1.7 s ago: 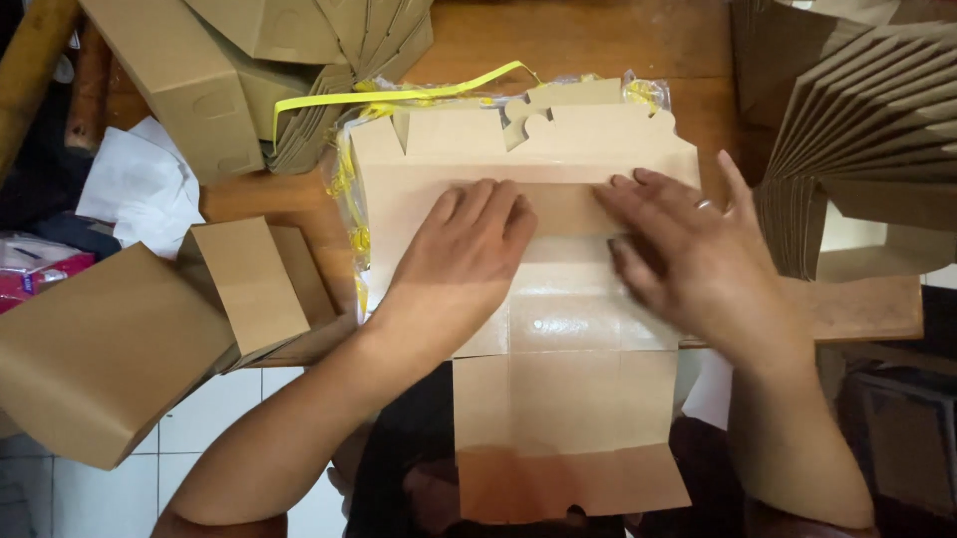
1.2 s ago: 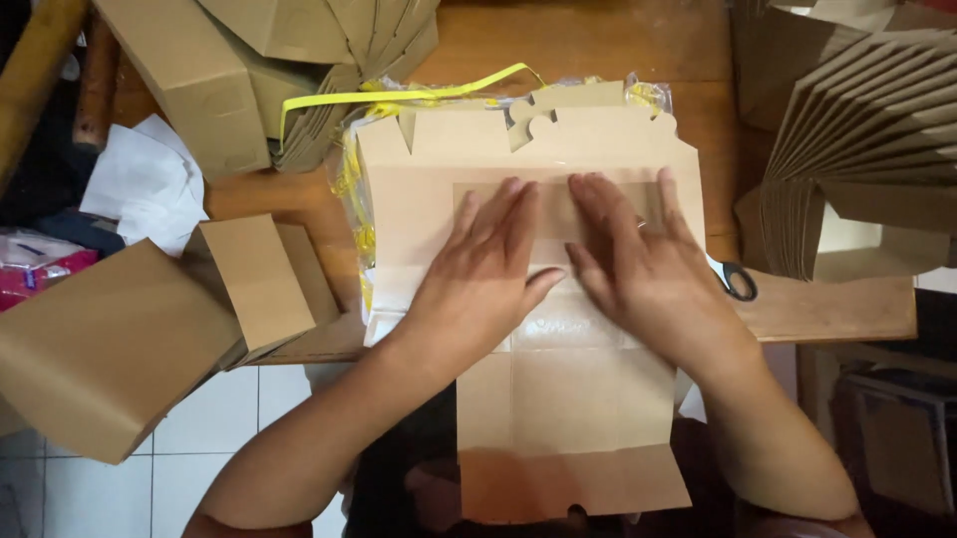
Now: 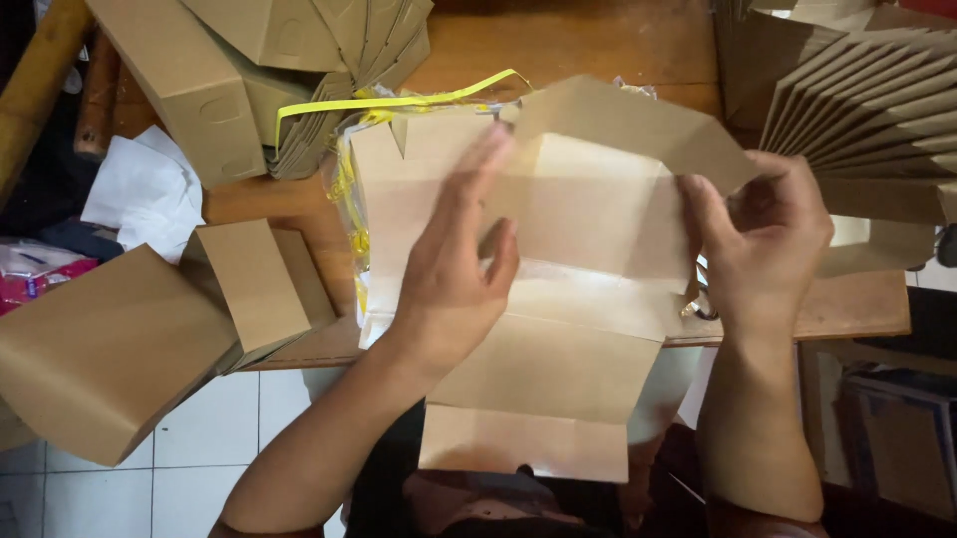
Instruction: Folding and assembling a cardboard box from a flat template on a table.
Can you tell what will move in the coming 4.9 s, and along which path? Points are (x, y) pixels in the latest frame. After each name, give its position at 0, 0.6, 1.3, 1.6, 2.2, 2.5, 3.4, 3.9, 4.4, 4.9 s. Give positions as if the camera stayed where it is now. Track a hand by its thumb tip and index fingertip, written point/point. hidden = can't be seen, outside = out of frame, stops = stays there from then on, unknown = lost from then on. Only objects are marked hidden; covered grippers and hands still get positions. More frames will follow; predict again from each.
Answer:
brown cardboard box template: (565, 291) (583, 286) (589, 296) (580, 293) (589, 287) (583, 276) (586, 269) (589, 265) (576, 271) (582, 270)
left hand: (509, 225)/(505, 144) (554, 216)/(555, 147) (669, 182)/(623, 205) (639, 174)/(624, 182) (637, 217)/(633, 187) (621, 211)/(620, 184) (636, 222)/(637, 192) (635, 217)/(639, 192) (624, 213)/(603, 134) (631, 215)/(609, 138)
right hand: (690, 176)/(733, 168) (672, 196)/(741, 123) (696, 211)/(723, 200) (688, 212)/(708, 198) (684, 190)/(688, 172) (674, 182)/(671, 168) (674, 186)/(686, 175) (693, 183)/(692, 177) (629, 186)/(631, 138) (633, 192)/(633, 144)

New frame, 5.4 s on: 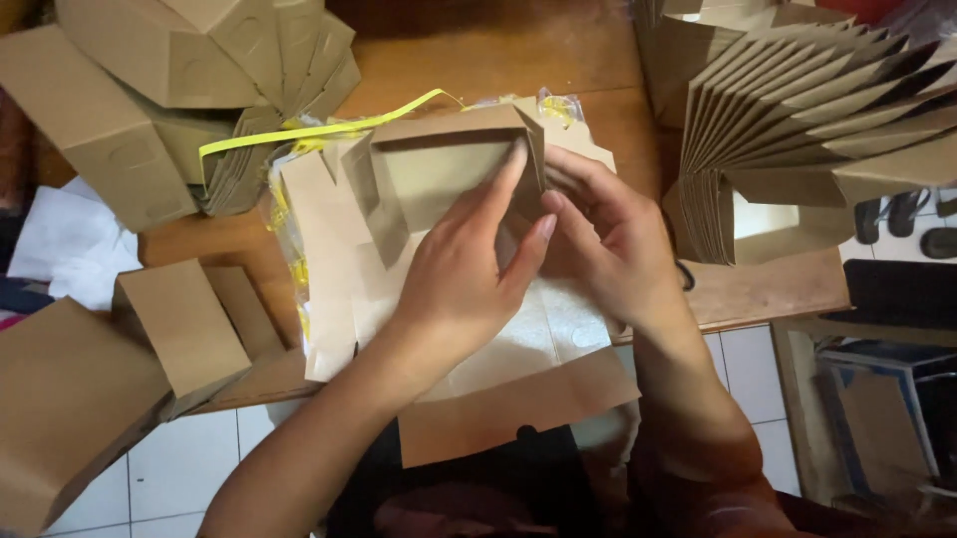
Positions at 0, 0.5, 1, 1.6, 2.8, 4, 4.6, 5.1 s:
brown cardboard box template: (508, 281) (502, 278) (490, 245) (488, 239) (489, 242) (486, 258) (484, 265) (489, 270)
left hand: (546, 225)/(521, 144) (549, 232)/(521, 147) (488, 308)/(476, 241) (505, 323)/(494, 251) (545, 238)/(528, 228) (533, 221)/(511, 246) (540, 237)/(532, 213) (530, 245)/(508, 247)
right hand: (547, 201)/(537, 150) (549, 194)/(550, 175) (605, 200)/(619, 166) (547, 238)/(577, 147) (555, 169)/(547, 184) (544, 206)/(546, 203) (531, 229)/(541, 209) (531, 236)/(540, 225)

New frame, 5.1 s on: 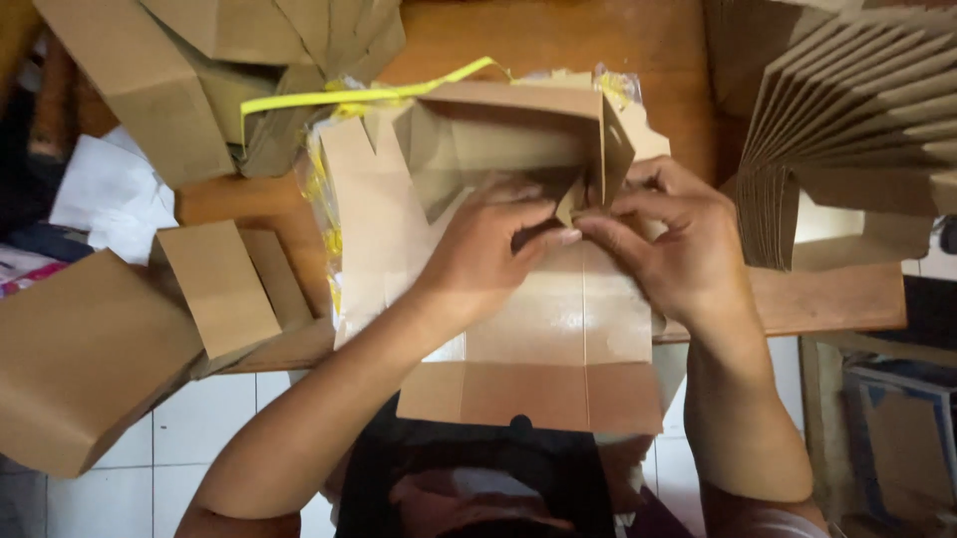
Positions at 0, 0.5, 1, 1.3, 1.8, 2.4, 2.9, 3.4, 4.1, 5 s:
brown cardboard box template: (531, 254) (534, 249) (540, 258) (545, 262) (544, 260) (545, 266) (547, 266) (544, 271) (543, 244) (550, 222)
left hand: (578, 231)/(553, 231) (583, 231)/(560, 199) (583, 238)/(565, 221) (578, 238)/(573, 228) (574, 234)/(571, 226) (570, 238)/(577, 230) (578, 230)/(580, 214) (576, 234)/(575, 209) (587, 284)/(599, 203) (556, 167)/(560, 170)
right hand: (580, 222)/(590, 211) (595, 217)/(606, 226) (609, 226)/(618, 242) (612, 232)/(622, 235) (606, 231)/(624, 247) (599, 241)/(616, 246) (592, 240)/(604, 243) (588, 251)/(591, 250) (629, 230)/(671, 153) (626, 157)/(622, 136)

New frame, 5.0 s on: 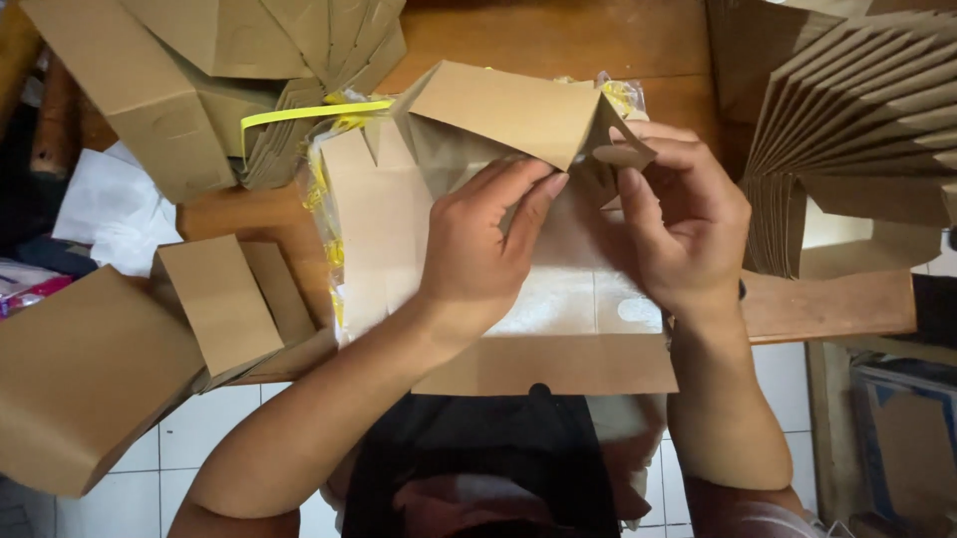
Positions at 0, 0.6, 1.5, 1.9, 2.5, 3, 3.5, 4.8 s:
brown cardboard box template: (550, 239) (546, 237) (536, 253) (540, 252) (536, 256) (536, 256) (536, 258) (543, 253)
left hand: (555, 184)/(559, 186) (570, 203)/(583, 187) (585, 219)/(591, 209) (585, 227)/(596, 204) (585, 221)/(585, 197) (589, 225)/(576, 192) (593, 223)/(578, 194) (582, 208)/(580, 192)
right hand: (626, 173)/(622, 151) (603, 180)/(609, 172) (608, 200)/(614, 186) (618, 200)/(622, 192) (612, 195)/(620, 187) (612, 208)/(613, 199) (613, 207)/(627, 197) (611, 214)/(613, 207)

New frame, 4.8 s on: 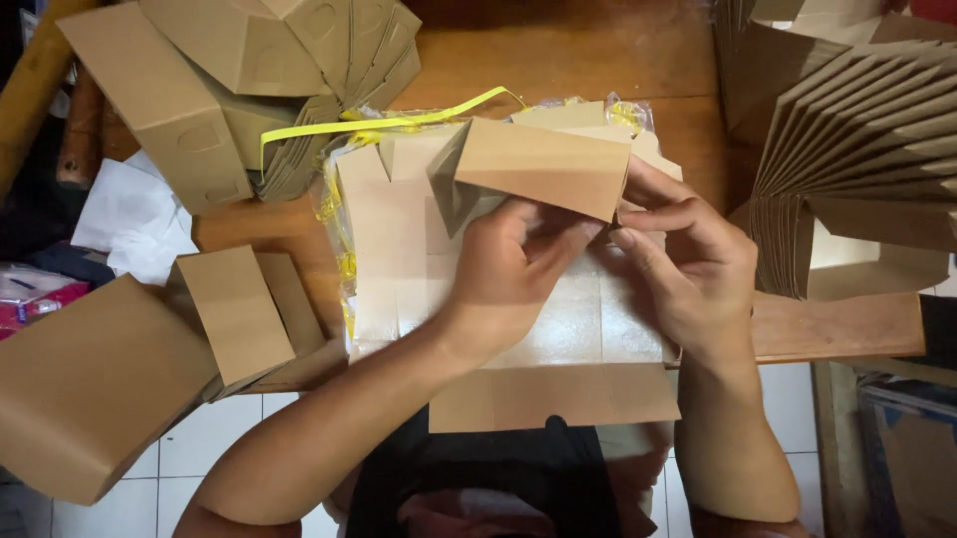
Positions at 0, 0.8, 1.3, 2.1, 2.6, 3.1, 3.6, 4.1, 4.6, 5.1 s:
brown cardboard box template: (553, 272) (551, 275) (552, 278) (544, 276) (542, 277) (541, 284) (596, 283) (576, 258) (584, 252) (588, 250)
left hand: (592, 228)/(589, 212) (599, 232)/(596, 216) (614, 239)/(600, 226) (608, 238)/(586, 215) (593, 228)/(576, 241) (613, 247)/(601, 229) (530, 231)/(507, 139) (484, 227)/(448, 171) (515, 223)/(524, 182) (543, 232)/(546, 212)
right hand: (620, 235)/(623, 229) (609, 232)/(630, 219) (612, 227)/(624, 218) (597, 245)/(616, 225) (588, 255)/(631, 183) (596, 237)/(632, 158) (668, 170)/(681, 172) (702, 217)/(700, 193) (588, 210)/(609, 205) (588, 236)/(590, 217)

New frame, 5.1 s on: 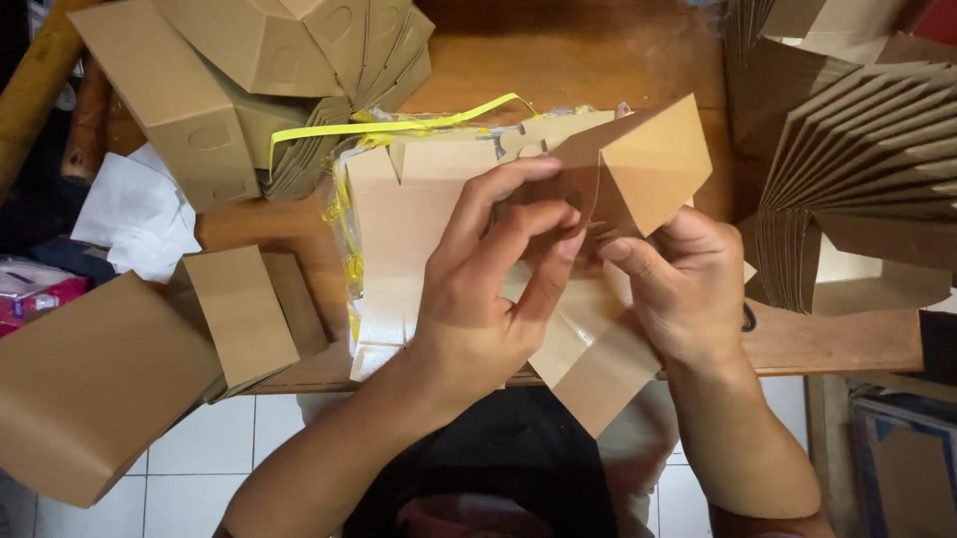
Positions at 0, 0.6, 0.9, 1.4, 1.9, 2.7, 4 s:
brown cardboard box template: (606, 257) (607, 256) (610, 255) (608, 249) (605, 255) (588, 250) (658, 201)
left hand: (565, 239)/(568, 218) (574, 231)/(571, 220) (578, 230)/(573, 220) (583, 235)/(577, 224) (608, 248)/(597, 176) (475, 206)/(469, 123) (562, 250)/(541, 177)
right hand: (604, 243)/(605, 223) (590, 238)/(607, 239) (587, 240)/(605, 241) (596, 228)/(604, 212) (597, 226)/(593, 202) (498, 315)/(493, 257) (594, 224)/(600, 200)

